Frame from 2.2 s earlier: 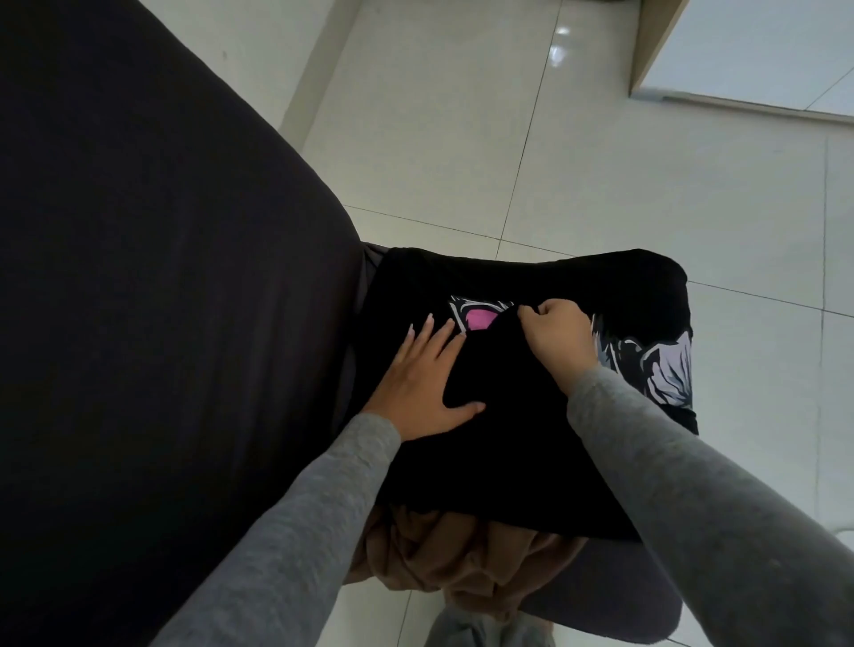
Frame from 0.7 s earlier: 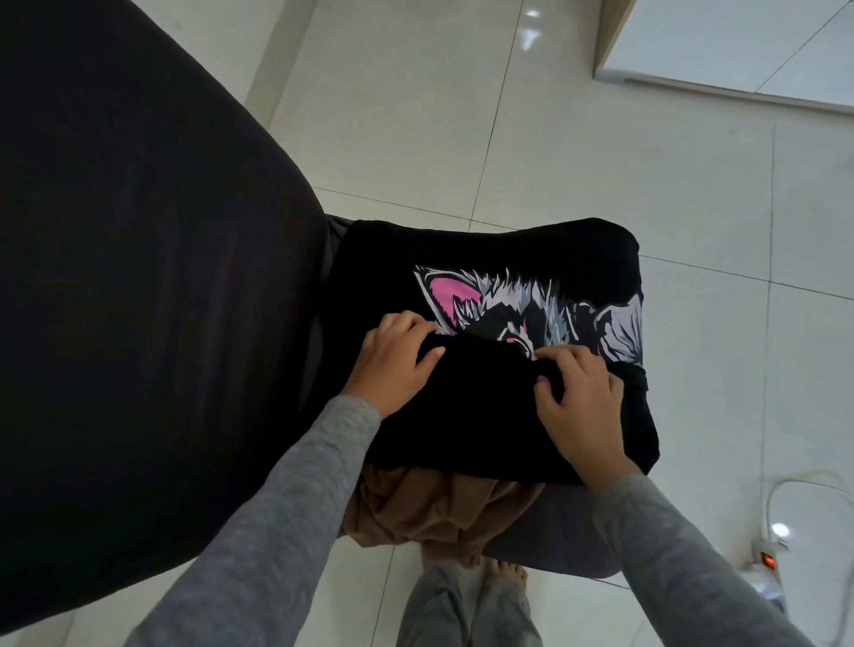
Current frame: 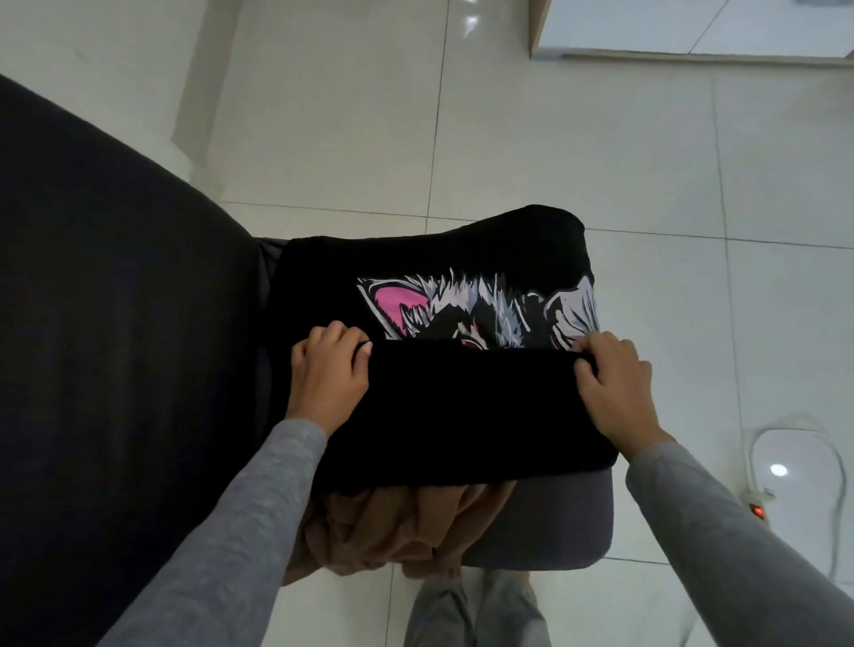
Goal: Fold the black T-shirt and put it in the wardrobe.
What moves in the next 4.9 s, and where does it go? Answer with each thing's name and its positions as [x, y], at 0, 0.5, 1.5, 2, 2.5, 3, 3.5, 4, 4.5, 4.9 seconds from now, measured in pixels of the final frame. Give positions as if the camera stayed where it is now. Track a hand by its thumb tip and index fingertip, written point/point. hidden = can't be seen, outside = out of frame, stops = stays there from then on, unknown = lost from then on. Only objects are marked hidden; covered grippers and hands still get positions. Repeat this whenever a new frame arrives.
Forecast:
black printed T-shirt: [447, 358] [442, 351] [473, 345] [467, 352] [503, 360] [486, 332] [471, 332] [462, 339] [469, 350] [468, 377]
left hand: [365, 344]/[364, 345] [534, 348]/[519, 344] [576, 326]/[552, 337] [570, 337]/[551, 340] [540, 265]/[526, 245] [529, 215]/[533, 210] [419, 213]/[419, 208] [374, 229]/[377, 217] [366, 260]/[354, 248] [374, 413]/[372, 379]
right hand: [580, 357]/[572, 353] [625, 374]/[602, 348] [631, 349]/[624, 353] [624, 366]/[606, 359] [606, 256]/[600, 228] [549, 211]/[538, 207] [596, 235]/[593, 226] [634, 267]/[627, 272] [653, 272]/[657, 261] [665, 327]/[661, 323]

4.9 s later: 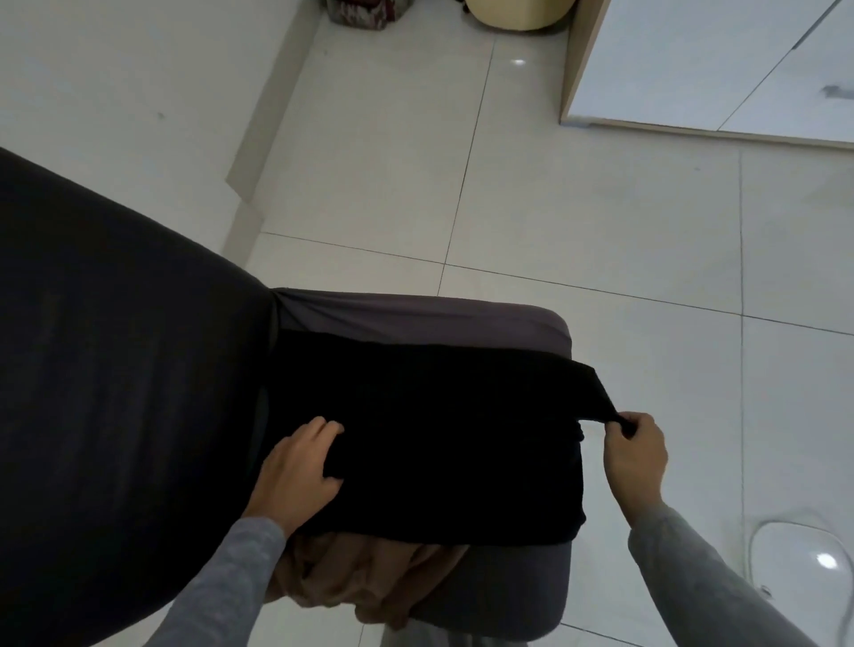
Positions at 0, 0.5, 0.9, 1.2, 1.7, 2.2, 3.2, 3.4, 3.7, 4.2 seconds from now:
black printed T-shirt: [427, 447] [413, 442] [412, 451] [408, 449] [408, 444] [388, 453] [389, 454] [399, 450] [412, 448] [429, 452]
left hand: [338, 472]/[341, 440] [312, 460]/[334, 428] [310, 465]/[326, 452] [316, 490]/[324, 460] [297, 504]/[313, 482] [282, 462]/[286, 459] [312, 393]/[312, 375] [387, 452]/[392, 420] [411, 448]/[427, 422] [393, 446]/[417, 420]
right hand: [617, 420]/[616, 414] [561, 417]/[559, 406] [585, 444]/[579, 437] [503, 460]/[506, 428] [379, 463]/[367, 450] [384, 434]/[384, 455] [422, 410]/[422, 403] [518, 426]/[532, 419] [561, 419]/[554, 437] [603, 435]/[610, 424]

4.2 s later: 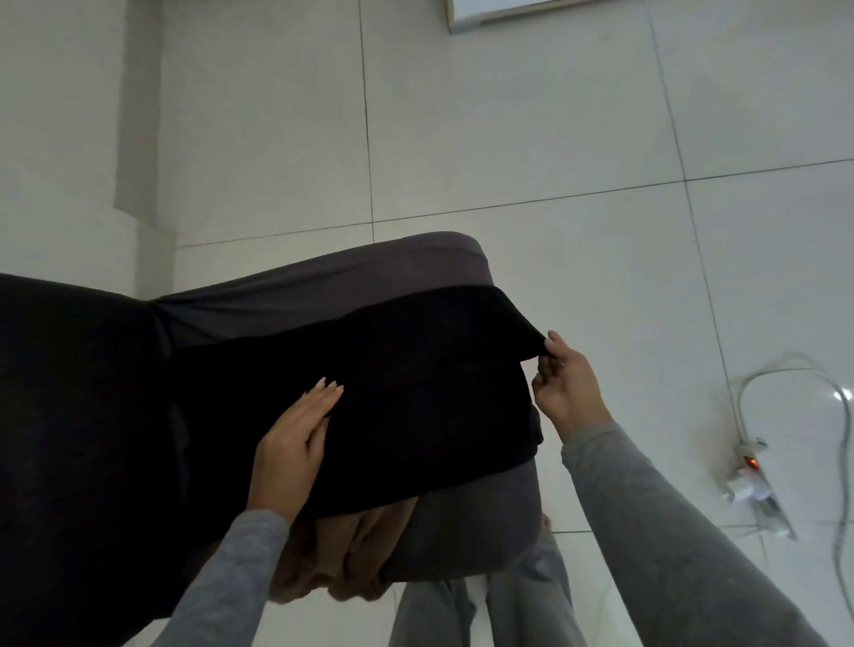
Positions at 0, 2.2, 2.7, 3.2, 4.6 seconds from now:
black printed T-shirt: [360, 414] [450, 387] [372, 415] [296, 441] [317, 419]
left hand: [323, 420]/[338, 386] [627, 274]/[621, 297] unknown

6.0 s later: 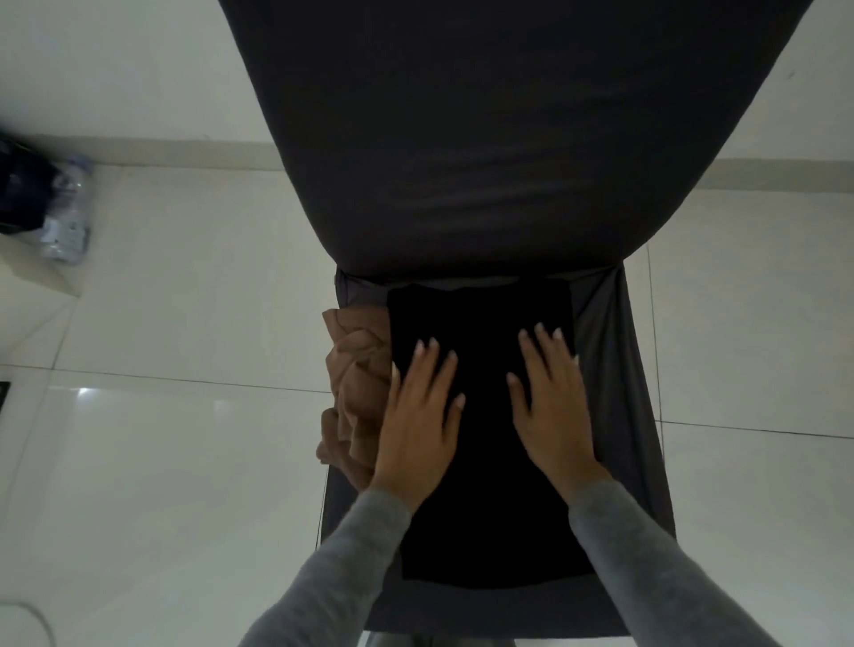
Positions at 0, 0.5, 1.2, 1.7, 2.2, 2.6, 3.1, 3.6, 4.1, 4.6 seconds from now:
black printed T-shirt: [483, 434] [486, 437] [489, 460] [491, 463] [505, 435] [543, 452] [690, 570] hidden hidden hidden
left hand: [454, 392]/[446, 351] [426, 550]/[411, 538] [412, 586]/[387, 587] [439, 546]/[439, 531] [455, 502]/[486, 498] [501, 555]/[597, 567] [564, 447]/[623, 446] unknown
right hand: [512, 372]/[524, 333] [581, 532]/[597, 502] [585, 572]/[602, 575] [578, 542]/[596, 541] [539, 541]/[521, 498] [606, 433]/[577, 436] outside unknown

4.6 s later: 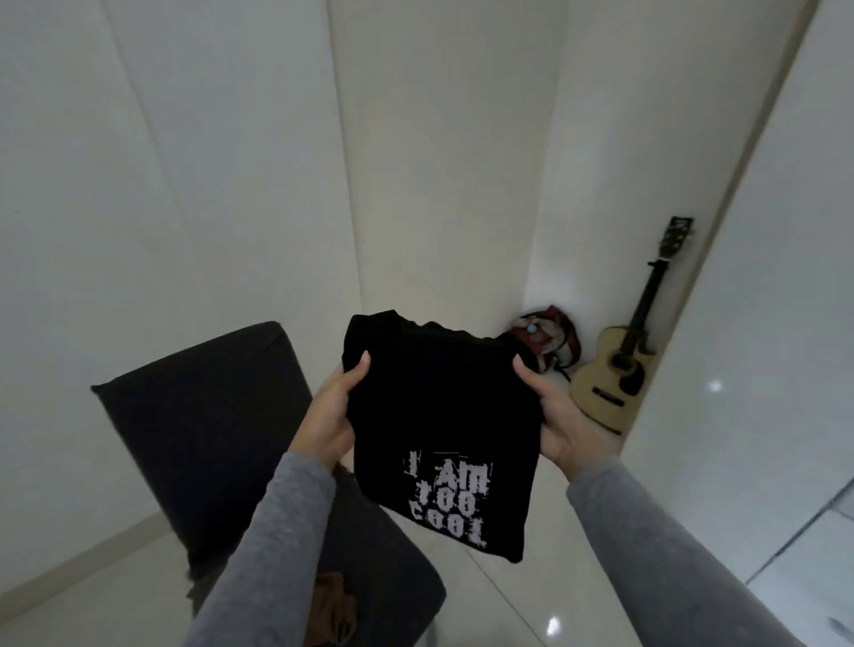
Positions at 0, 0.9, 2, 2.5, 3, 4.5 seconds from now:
black printed T-shirt: [444, 430] outside outside outside outside outside
left hand: [374, 357]/[388, 348] outside outside outside outside outside
right hand: [507, 360]/[475, 366] outside unknown

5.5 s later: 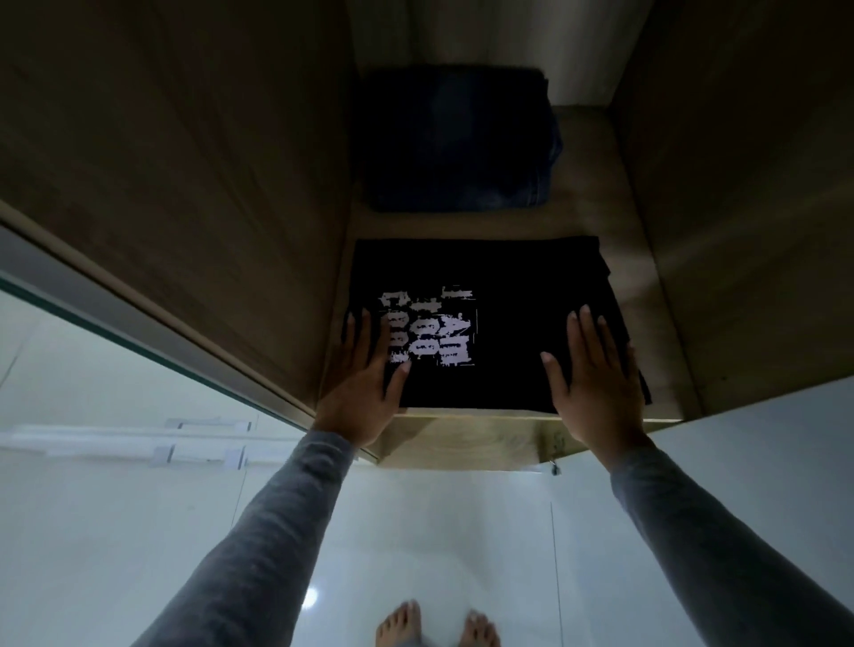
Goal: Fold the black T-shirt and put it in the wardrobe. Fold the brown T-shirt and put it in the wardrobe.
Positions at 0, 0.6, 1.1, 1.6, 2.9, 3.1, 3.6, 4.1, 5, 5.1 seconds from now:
black printed T-shirt: [487, 324] [486, 348] [486, 348] [486, 348] hidden hidden hidden hidden hidden hidden
left hand: [409, 364]/[382, 316] [400, 390]/[370, 375] [403, 319]/[380, 239] unknown
right hand: [548, 353]/[572, 321] [551, 381]/[570, 338] [564, 332]/[550, 278] unknown

